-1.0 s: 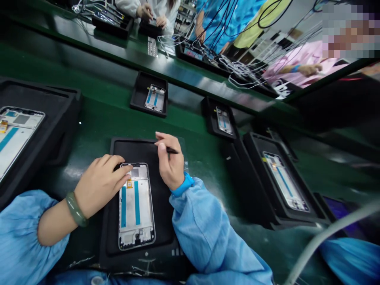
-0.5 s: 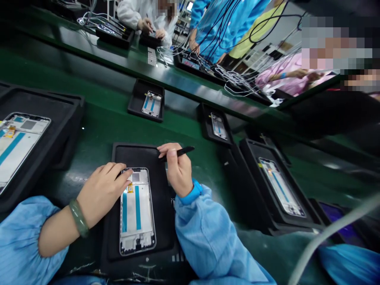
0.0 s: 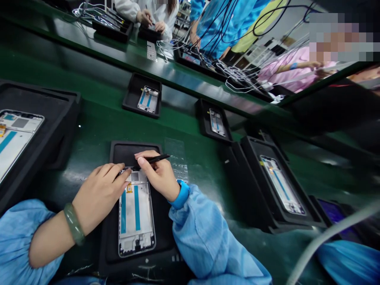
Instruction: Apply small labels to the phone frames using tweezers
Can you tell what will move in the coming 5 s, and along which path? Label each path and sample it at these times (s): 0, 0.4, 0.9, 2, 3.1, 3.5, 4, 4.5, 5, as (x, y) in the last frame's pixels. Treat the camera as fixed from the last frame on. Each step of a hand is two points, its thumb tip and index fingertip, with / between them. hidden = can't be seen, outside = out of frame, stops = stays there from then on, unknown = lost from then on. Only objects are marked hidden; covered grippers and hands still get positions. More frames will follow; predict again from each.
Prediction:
black tweezers: (154, 159) (153, 162) (147, 161) (157, 145) hidden hidden hidden (220, 197) (204, 195)
black tray with phone frame: (138, 206) (138, 206) (138, 206) (139, 207) (59, 85) (39, 53) (39, 53) (39, 53) hidden
black tray with phone frame: (143, 96) (143, 96) (143, 96) (143, 96) (143, 96) (112, 74) (134, 157) (137, 209) (139, 197)
left hand: (126, 182)/(131, 171) (126, 182)/(131, 170) (124, 182)/(130, 171) (124, 180)/(132, 171) (98, 172)/(103, 153) (103, 173)/(107, 156) (105, 176)/(105, 154) (128, 190)/(129, 165) (157, 227)/(167, 199)
right hand: (140, 159)/(136, 159) (138, 163)/(138, 162) (133, 162)/(133, 163) (155, 148)/(151, 142) unknown

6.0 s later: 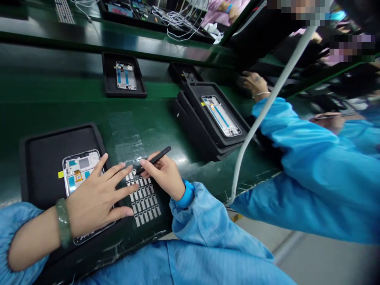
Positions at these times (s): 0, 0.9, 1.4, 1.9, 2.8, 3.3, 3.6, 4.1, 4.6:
black tweezers: (154, 160) (102, 134) (95, 134) (96, 136) (94, 132) (94, 136) stops
left hand: (132, 212)/(140, 186) (67, 183)/(71, 166) (78, 188)/(77, 167) (78, 187)/(78, 166) (79, 184)/(81, 160) stops
right hand: (139, 160)/(146, 162) (80, 138)/(89, 140) (74, 140)/(85, 140) (77, 143)/(84, 142) (76, 139)/(80, 132) (79, 143)/(79, 137) (79, 144)/(77, 138) (77, 145)/(74, 140) (77, 144)/(78, 140)

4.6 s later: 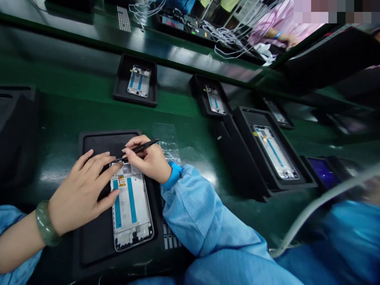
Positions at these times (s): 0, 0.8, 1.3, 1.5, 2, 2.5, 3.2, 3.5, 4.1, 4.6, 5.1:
black tweezers: (141, 148) (140, 148) (138, 147) (135, 146) (134, 155) (123, 131) hidden hidden hidden (206, 167) (195, 182)
black tray with phone frame: (116, 201) (116, 201) (116, 201) (116, 201) (116, 201) (119, 197) (34, 89) outside outside outside hidden
black tray with phone frame: (136, 81) (136, 81) (136, 81) (136, 81) (136, 81) (136, 81) (136, 81) (96, 62) (113, 156) (123, 221) (127, 214)
left hand: (118, 190)/(122, 165) (118, 190)/(122, 165) (118, 190)/(122, 165) (118, 190)/(122, 165) (118, 188)/(121, 165) (118, 188)/(122, 166) (90, 173)/(93, 151) (99, 176)/(104, 157) (84, 171)/(80, 143) (112, 189)/(111, 158) (140, 224)/(153, 199)
right hand: (125, 151)/(126, 147) (125, 151)/(125, 148) (122, 152)/(122, 149) (122, 150)/(122, 146) (125, 151)/(123, 151) (128, 136)/(126, 130) unknown

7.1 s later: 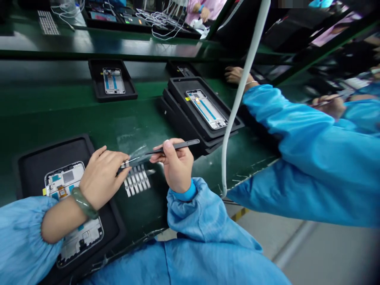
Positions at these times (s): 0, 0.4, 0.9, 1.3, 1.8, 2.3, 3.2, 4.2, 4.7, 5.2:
black tweezers: (163, 151) (150, 152) (147, 151) (146, 149) (148, 148) (88, 148) (70, 142) (66, 173) (78, 141) (77, 146)
left hand: (129, 168)/(130, 162) (130, 172)/(130, 153) (131, 173)/(130, 156) (131, 173)/(129, 156) (131, 174)/(129, 156) (77, 183)/(77, 192) (61, 198)/(60, 180) (61, 197)/(61, 178) (60, 193)/(68, 173) (60, 193)/(69, 172)
right hand: (163, 141)/(164, 145) (137, 150)/(143, 151) (134, 151)/(139, 152) (133, 150)/(138, 151) (137, 145)/(140, 146) (61, 162)/(74, 153) (56, 155)/(59, 150) (53, 173)/(52, 172) (58, 150)/(64, 144) (62, 155)/(61, 150)

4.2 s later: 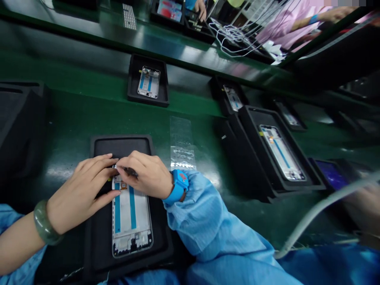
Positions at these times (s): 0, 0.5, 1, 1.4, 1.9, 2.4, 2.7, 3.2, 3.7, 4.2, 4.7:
black tweezers: (130, 172) (149, 145) (146, 149) (146, 149) (142, 156) (141, 152) (139, 151) (134, 161) (139, 153) (136, 128) hidden
black tray with phone frame: (128, 206) (128, 206) (128, 206) (128, 206) (128, 206) (128, 206) (128, 206) (128, 206) (128, 206) (134, 196) (92, 122)
left hand: (119, 192)/(120, 172) (117, 187)/(126, 170) (117, 187)/(126, 169) (116, 186)/(126, 169) (117, 186)/(126, 168) (117, 186)/(126, 168) (117, 187)/(125, 168) (118, 185)/(124, 167) (118, 185)/(126, 168) (112, 179)/(122, 163) (81, 161)/(81, 137)
right hand: (121, 168)/(117, 165) (131, 148)/(133, 141) (131, 153)/(129, 147) (132, 153)/(130, 147) (129, 157)/(126, 154) (127, 155)/(126, 152) (125, 155)/(123, 151) (127, 157)/(123, 156) (127, 153)/(126, 153) (139, 128)/(138, 125) unknown

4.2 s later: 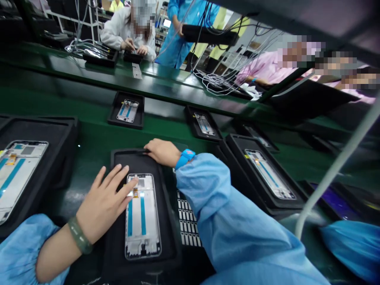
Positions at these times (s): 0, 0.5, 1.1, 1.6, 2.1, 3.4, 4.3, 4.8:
black tweezers: (144, 150) hidden hidden hidden (217, 201) (196, 192) (169, 179) (170, 175)
black tray with phone frame: (141, 212) (109, 147) (85, 97) stops
black tray with phone frame: (127, 110) (127, 110) (124, 109) (141, 125) (142, 217) (149, 216) stops
left hand: (126, 192)/(135, 178) (106, 174)/(109, 155) (111, 181)/(114, 167) (112, 174)/(111, 157) (126, 199)/(132, 176) (181, 234)/(182, 218) (140, 192)/(135, 201) (139, 207)/(139, 192)

